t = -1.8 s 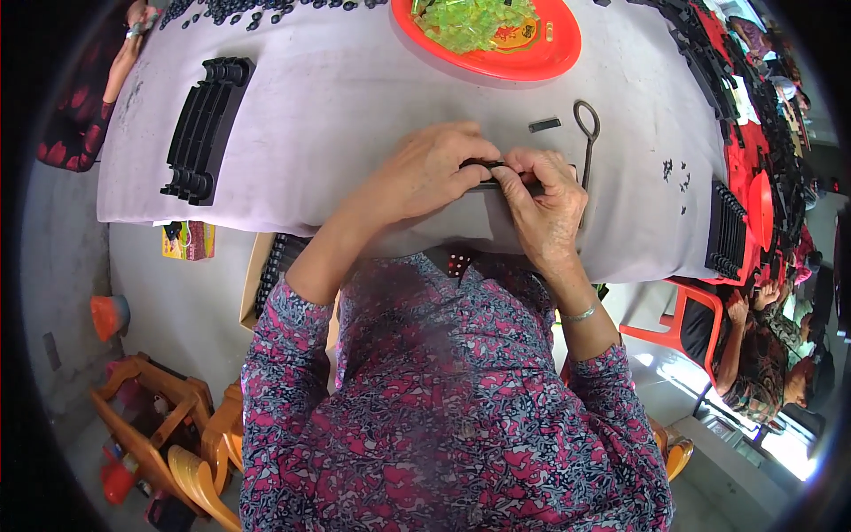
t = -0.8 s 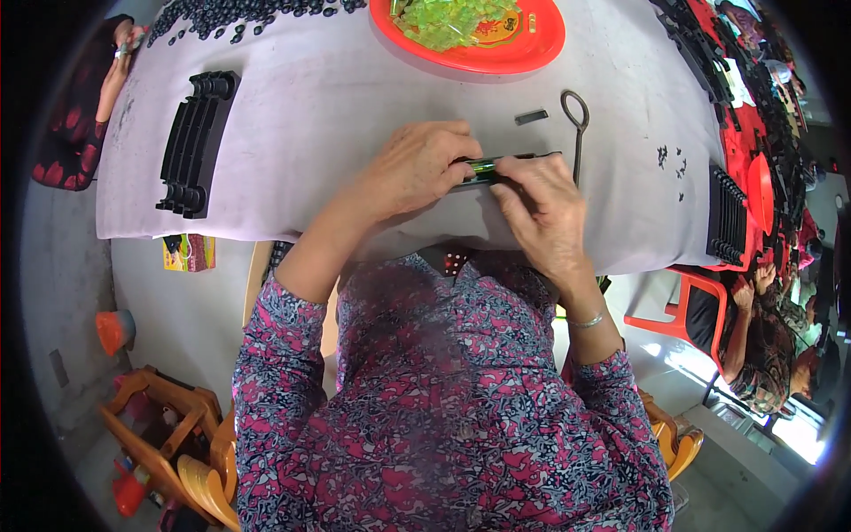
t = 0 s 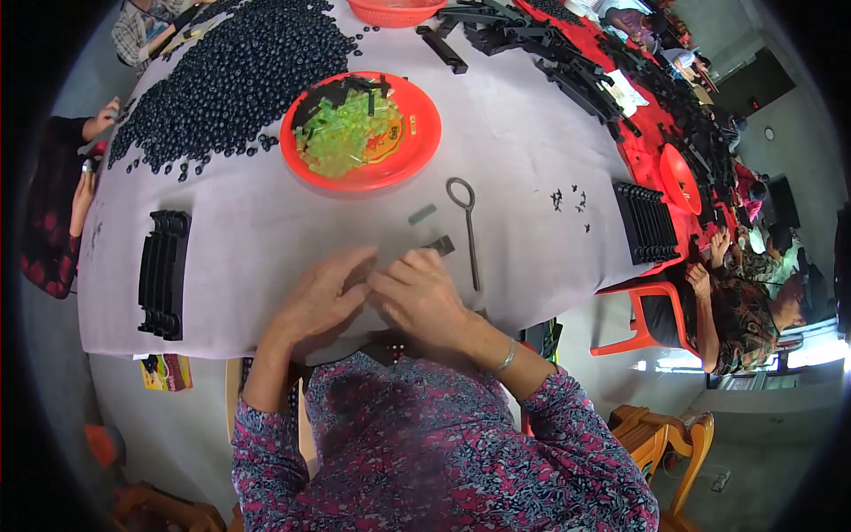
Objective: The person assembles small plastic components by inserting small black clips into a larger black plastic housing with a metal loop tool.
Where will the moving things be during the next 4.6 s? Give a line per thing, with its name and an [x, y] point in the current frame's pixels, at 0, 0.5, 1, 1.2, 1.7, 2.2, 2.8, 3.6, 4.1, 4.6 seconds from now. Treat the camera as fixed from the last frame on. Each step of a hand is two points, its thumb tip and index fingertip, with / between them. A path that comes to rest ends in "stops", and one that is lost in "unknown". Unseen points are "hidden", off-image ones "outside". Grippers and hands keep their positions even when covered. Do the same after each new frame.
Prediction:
metal loop tool: [469, 222] [469, 222] [469, 222] [469, 222] [469, 222] [469, 222] [468, 228] [483, 228] [479, 214] [494, 220]
left hand: [362, 288]/[370, 249] [367, 296]/[370, 260] [368, 292]/[360, 256] [325, 260]/[318, 238] [262, 244]/[283, 276] [275, 243]/[288, 282] [304, 248]/[289, 283] [314, 250]/[306, 279] [366, 278]/[349, 264] [376, 298]/[367, 271]
right hand: [381, 299]/[376, 287] [380, 298]/[377, 289] [480, 209]/[490, 207] [464, 218]/[485, 221] [467, 223]/[474, 224] [465, 221]/[473, 224] [465, 226]/[471, 225] [481, 223]/[492, 223] [465, 199]/[478, 193] [533, 142]/[514, 181]

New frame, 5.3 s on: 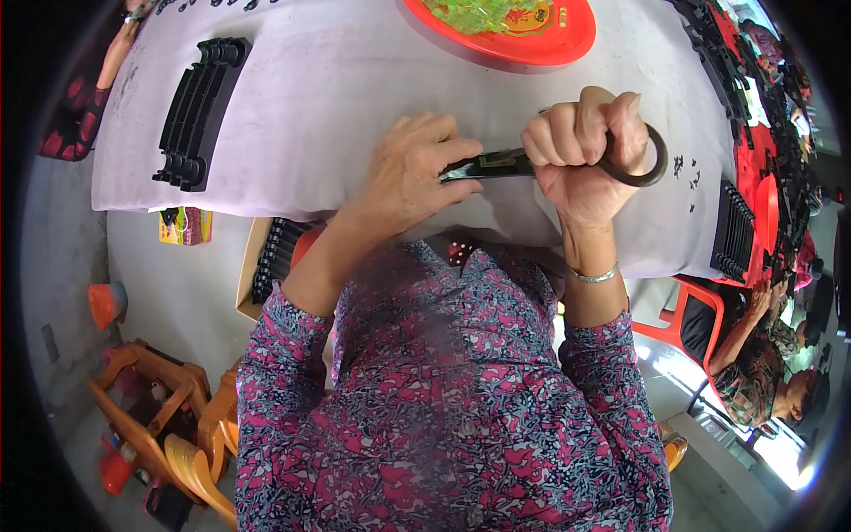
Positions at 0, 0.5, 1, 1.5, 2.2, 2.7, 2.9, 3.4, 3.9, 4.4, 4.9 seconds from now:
metal loop tool: [592, 157] [579, 160] [577, 149] [604, 148] [609, 151] [608, 157] [599, 153] [646, 139] [604, 143] stops
small black clip strip: [554, 111] [554, 111] [554, 111] [554, 111] [554, 111] [554, 111] [554, 111] [554, 111] [554, 111] [553, 115] [531, 123]
left hand: [475, 188]/[474, 151] [473, 188]/[476, 150] [474, 187]/[475, 150] [475, 186]/[475, 151] [471, 184]/[475, 150] [471, 184]/[475, 150] [473, 184]/[475, 151] [468, 187]/[471, 153] [456, 184]/[460, 147] [470, 182]/[469, 139] [520, 131]/[522, 110]
right hand: [637, 92]/[596, 152] [604, 93]/[583, 159] [592, 83]/[578, 149] [626, 86]/[607, 149] [633, 94]/[614, 151] [625, 93]/[612, 155] [610, 91]/[604, 154] [663, 104]/[649, 125] [611, 107]/[623, 104] [560, 124]/[568, 119] [528, 144]/[538, 139]

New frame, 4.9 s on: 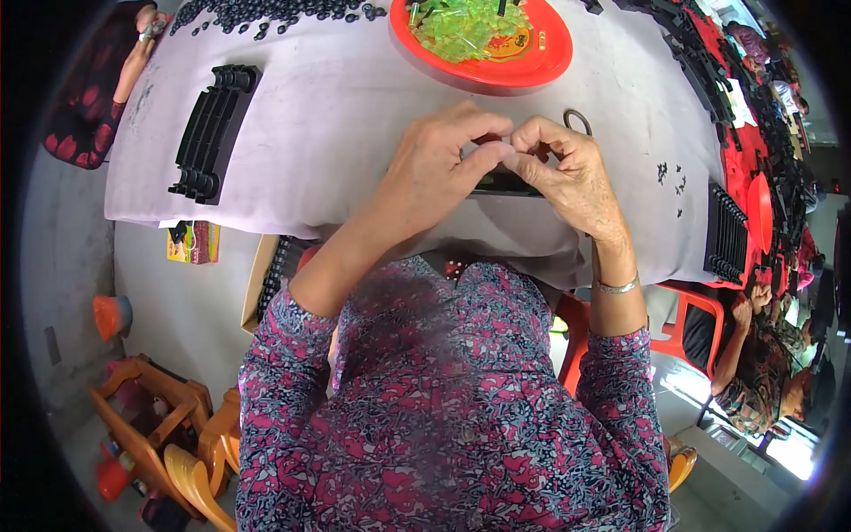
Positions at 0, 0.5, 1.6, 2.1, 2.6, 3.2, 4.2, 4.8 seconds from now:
small black clip strip: [508, 140] [500, 152] [476, 180] [478, 180] [477, 174] hidden hidden hidden
left hand: [499, 148]/[501, 129] [484, 146]/[484, 138] [468, 204]/[465, 172] [464, 211]/[465, 180] [452, 213]/[469, 192] [450, 217]/[466, 195] [444, 222]/[463, 202] [446, 207]/[458, 187]
right hand: [510, 160]/[518, 155] [514, 148]/[512, 154] [508, 173]/[517, 189] [514, 175]/[522, 183] [507, 174]/[512, 179] [482, 209]/[484, 192] [483, 212]/[483, 202] [483, 199]/[480, 194]

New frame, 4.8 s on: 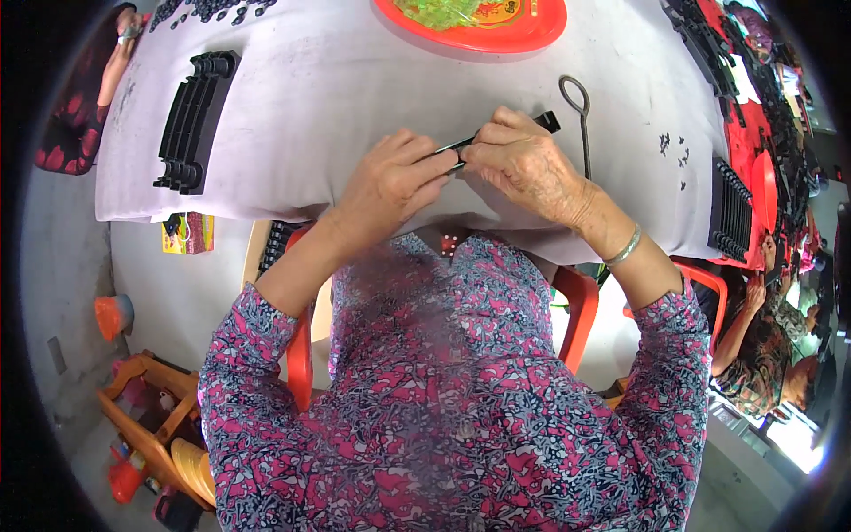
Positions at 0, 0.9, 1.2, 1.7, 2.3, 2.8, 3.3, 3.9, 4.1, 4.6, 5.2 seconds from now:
long black plastic housing: [468, 152] [473, 148] [478, 149] [485, 148] [486, 152] [480, 148] [480, 148] [490, 153] stops
metal loop tool: [585, 128] [581, 125] [582, 131] [638, 106] [582, 106] [557, 107] [544, 107] [585, 102] [583, 105] [575, 104] [598, 111]
left hand: [438, 182]/[450, 160] [471, 173]/[472, 148] [470, 169]/[481, 148] [466, 176]/[483, 155] [471, 178]/[486, 156] [475, 182]/[488, 157] stops
right hand: [477, 172]/[473, 167] [577, 111]/[592, 108] [580, 120]/[587, 112] [664, 82]/[643, 93] [605, 54]/[588, 106] [572, 52]/[562, 119] [555, 54]/[550, 113] [597, 53]/[591, 113] [596, 56]/[589, 114] [593, 58]/[586, 116] [612, 60]/[601, 121]

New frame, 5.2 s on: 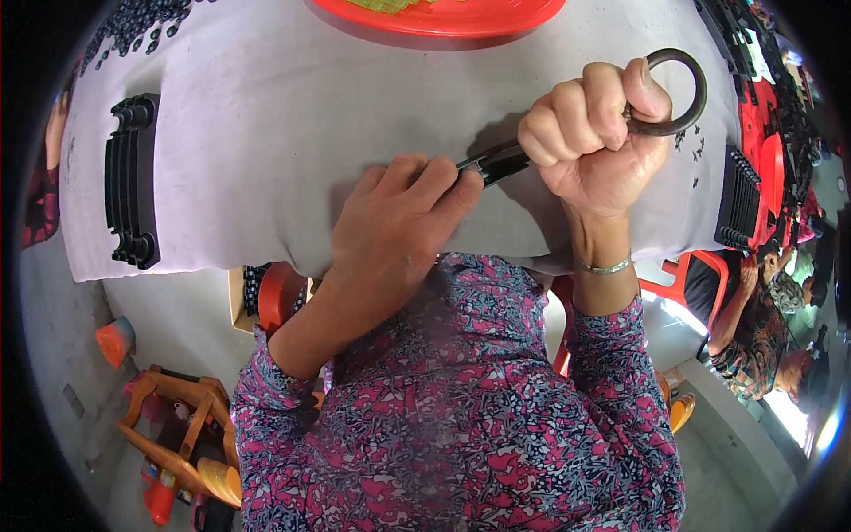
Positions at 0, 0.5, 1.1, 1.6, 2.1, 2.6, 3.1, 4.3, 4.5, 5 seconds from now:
long black plastic housing: [472, 172] [464, 174] [471, 171] [476, 168] [420, 177] [454, 168] stops
metal loop tool: [614, 129] [593, 129] [611, 120] [671, 137] [709, 226] [675, 207] [665, 194] [609, 143] [596, 134] [590, 125]
left hand: [448, 212]/[466, 176] [442, 211]/[463, 175] [444, 210]/[468, 179] [435, 197]/[457, 167] [406, 174]/[444, 164] [440, 223]/[403, 130] [430, 225]/[430, 166] [432, 204]/[451, 180] stops
right hand: [640, 56]/[618, 141] [614, 57]/[595, 141] [623, 66]/[605, 136] [706, 88]/[664, 149] [768, 203]/[729, 242] [730, 169]/[694, 216] [722, 154]/[685, 203] unknown

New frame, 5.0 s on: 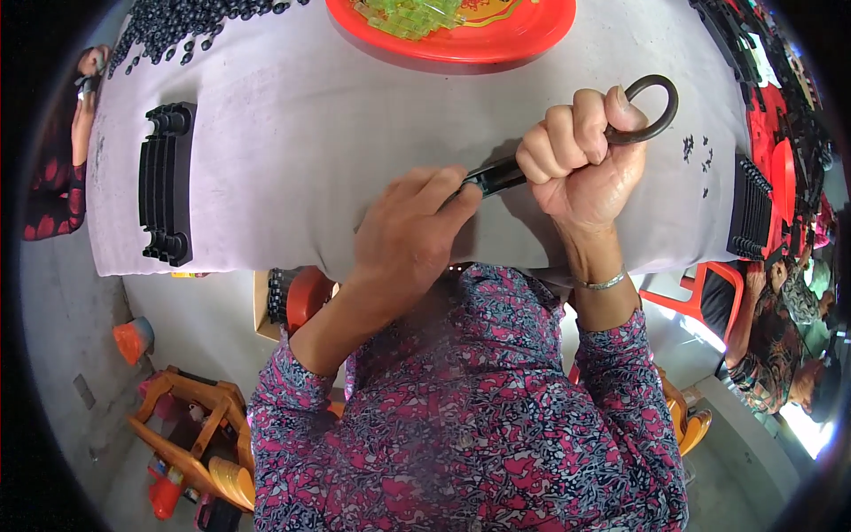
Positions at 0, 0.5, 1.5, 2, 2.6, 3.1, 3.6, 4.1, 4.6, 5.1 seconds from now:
long black plastic housing: [479, 184] [480, 182] [459, 185] [460, 192] [468, 196] [467, 195] [454, 200] [455, 196] [228, 166] [193, 170]
left hand: [455, 215]/[468, 191] [459, 217]/[467, 195] [425, 218]/[418, 177] [426, 216]/[422, 182] [429, 216]/[430, 183] [434, 220]/[434, 185] [439, 216]/[442, 190] [447, 216]/[449, 191] [239, 204]/[206, 198] [205, 190]/[143, 242]

